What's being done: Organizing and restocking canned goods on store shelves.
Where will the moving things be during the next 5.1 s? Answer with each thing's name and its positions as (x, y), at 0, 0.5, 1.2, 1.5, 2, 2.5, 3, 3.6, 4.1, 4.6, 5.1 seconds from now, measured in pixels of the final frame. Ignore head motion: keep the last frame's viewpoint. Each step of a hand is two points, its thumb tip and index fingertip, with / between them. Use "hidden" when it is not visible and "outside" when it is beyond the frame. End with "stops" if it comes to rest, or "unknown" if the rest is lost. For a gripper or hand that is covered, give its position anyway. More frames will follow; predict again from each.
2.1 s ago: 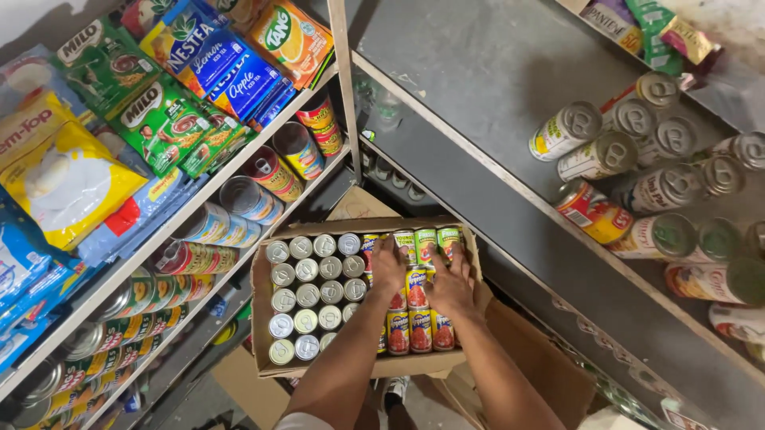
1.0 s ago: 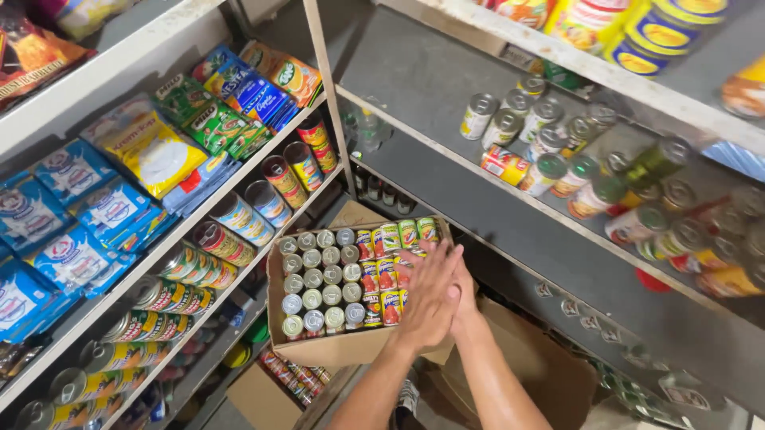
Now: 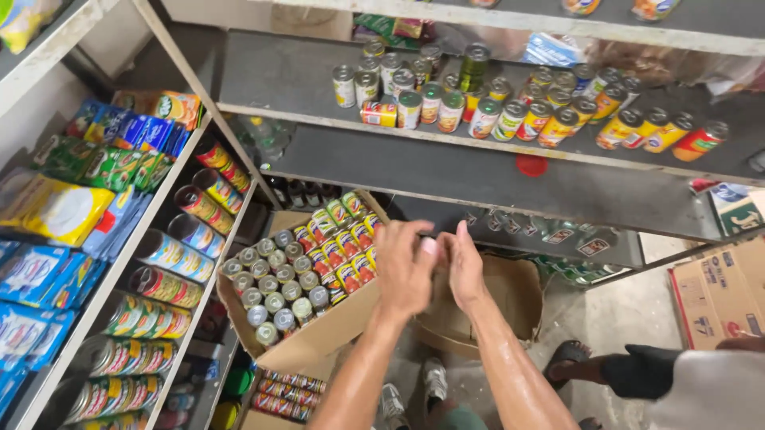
left hand: (432, 240)/(425, 233) (412, 230)/(411, 241) (575, 235)/(564, 204) (516, 231)/(502, 214) (542, 217)/(524, 203) (584, 175)/(576, 179) (659, 157)/(646, 163) (705, 163)/(691, 166) (652, 138)/(645, 129) (662, 128)/(659, 112) (658, 105)/(661, 84)
right hand: (463, 225)/(439, 249) (507, 244)/(511, 201) (539, 221)/(497, 219) (596, 206)/(556, 204) (616, 171)/(598, 163) (631, 168)/(619, 160) (698, 156)/(684, 150) (712, 160)/(701, 152) (679, 134)/(682, 125) (669, 126)/(675, 117) (660, 123)/(674, 97)

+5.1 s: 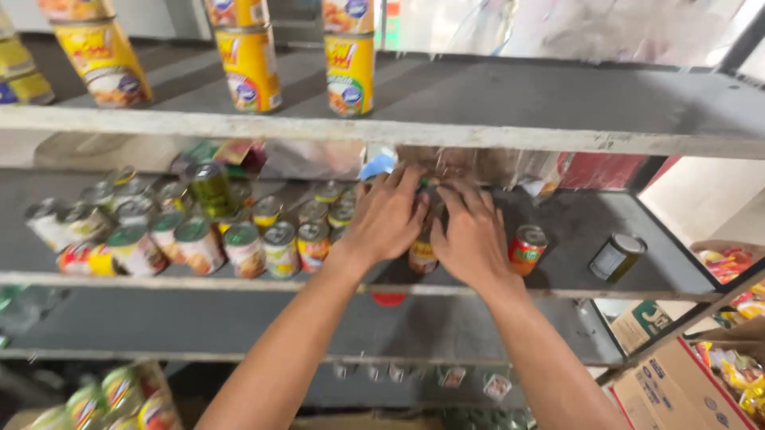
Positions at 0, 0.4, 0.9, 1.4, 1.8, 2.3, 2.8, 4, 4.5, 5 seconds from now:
white and green Young's Town sardine can: hidden hidden hidden (426, 173) (465, 171) (471, 227) (321, 321) outside outside outside
left hand: (424, 200)/(419, 172) (409, 193)/(420, 158) (400, 176)/(408, 159) (416, 173)/(423, 155) (417, 172)/(420, 156) (447, 184)/(450, 222) (328, 356)/(333, 261) outside outside outside
right hand: (436, 222)/(441, 187) (428, 198)/(435, 173) (425, 186)/(424, 165) (425, 193)/(427, 168) (441, 189)/(455, 152) (480, 230)/(479, 194) (344, 304)/(329, 235) outside outside outside/(34, 400)

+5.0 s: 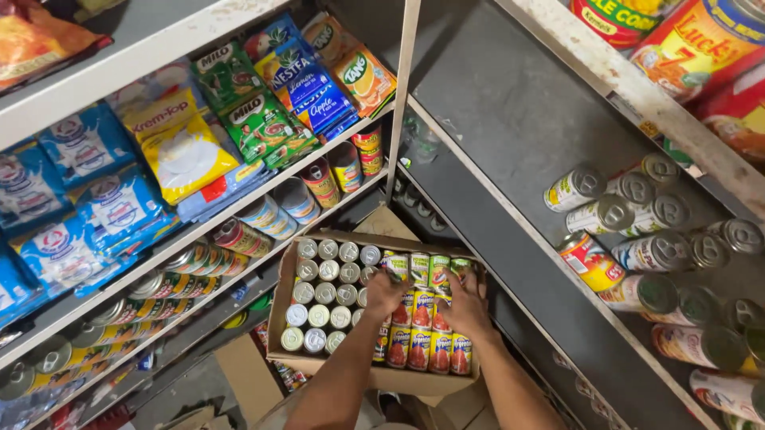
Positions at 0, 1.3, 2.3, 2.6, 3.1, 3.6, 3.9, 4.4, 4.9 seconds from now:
white and green Young's Town sardine can: (598, 216) (598, 216) (598, 216) (598, 216) (598, 216) (598, 216) (601, 220) (606, 212) (635, 216)
left hand: (411, 282)/(396, 278) (404, 287)/(393, 265) outside/(516, 402) (480, 394)/(474, 353) (501, 272)/(520, 262) (598, 248)/(603, 218) (602, 239)/(600, 210) (610, 238)/(603, 206) (628, 251)/(637, 209)
right hand: (436, 302)/(446, 269) (451, 304)/(466, 270) (511, 368)/(453, 349) (531, 392)/(473, 380) (625, 338)/(611, 299) (636, 265)/(643, 232) (636, 245)/(628, 228) (624, 231)/(626, 209) (638, 246)/(679, 221)

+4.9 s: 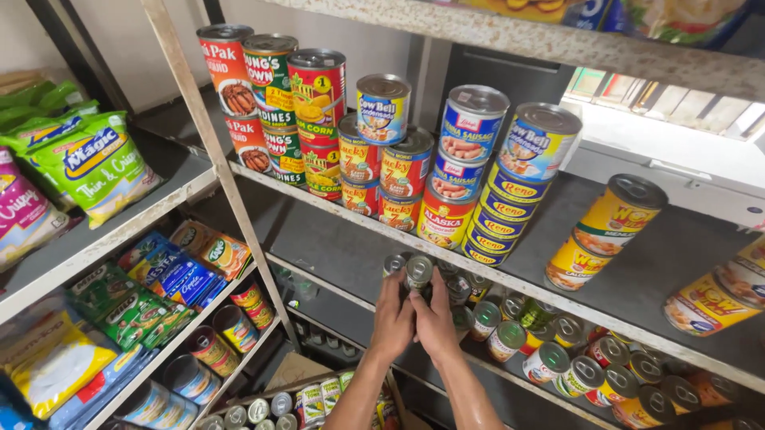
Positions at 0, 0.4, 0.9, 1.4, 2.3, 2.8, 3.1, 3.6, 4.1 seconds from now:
white and green Young's Town sardine can: (417, 275) (368, 306) (316, 378) outside (331, 429) stops
left hand: (407, 297)/(402, 270) (363, 323)/(348, 291) (300, 388)/(292, 363) outside/(316, 424) outside/(315, 429) outside/(324, 425) outside/(322, 429) outside outside
right hand: (415, 292)/(435, 268) (375, 316)/(377, 295) (313, 392)/(322, 362) outside/(329, 424) outside/(339, 420) outside/(346, 423) outside/(343, 428) outside outside

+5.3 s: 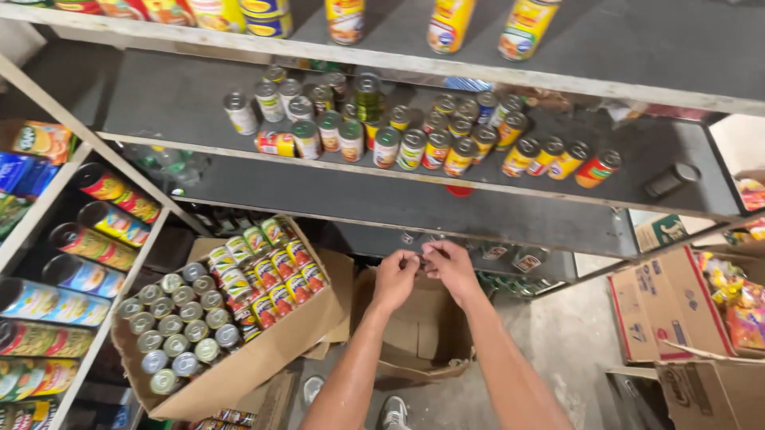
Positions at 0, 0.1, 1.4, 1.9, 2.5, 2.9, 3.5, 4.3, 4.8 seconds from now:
left hand: (415, 259)/(418, 260) (431, 254)/(431, 254) (583, 209)/(577, 208) (564, 179)/(558, 171) (494, 124)/(490, 99) (505, 120)/(488, 88) (509, 135)/(494, 96) (515, 124)/(495, 97) (477, 102)/(474, 99)
right hand: (427, 250)/(424, 248) (443, 245)/(439, 245) (575, 209)/(568, 204) (580, 173)/(577, 163) (523, 131)/(525, 110) (491, 75)/(501, 75) (497, 99)/(498, 102) (506, 102)/(509, 108) (523, 97)/(519, 94)

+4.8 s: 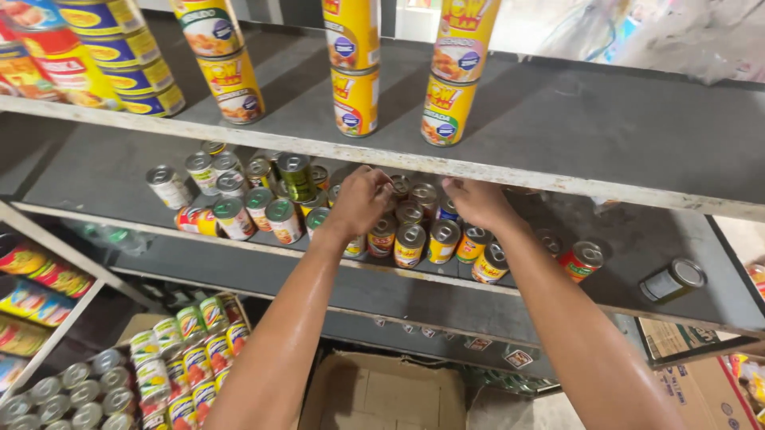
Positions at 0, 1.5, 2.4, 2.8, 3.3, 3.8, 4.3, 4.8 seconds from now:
red Family sardine can: (397, 191) (395, 197) (390, 218) (259, 296) (84, 378) (134, 401) (160, 374) (256, 316)
left hand: (387, 188)/(387, 184) (394, 210)/(388, 191) (366, 210)/(380, 194) (253, 321)/(270, 301) (99, 383)/(96, 356) (114, 429)/(141, 375) (158, 382)/(173, 356) (258, 325)/(256, 300)
right hand: (446, 181)/(446, 177) (399, 214)/(413, 204) (381, 231)/(399, 201) (268, 268)/(270, 254) (85, 362)/(96, 351) (128, 394)/(145, 387) (159, 366)/(159, 356) (258, 331)/(265, 303)

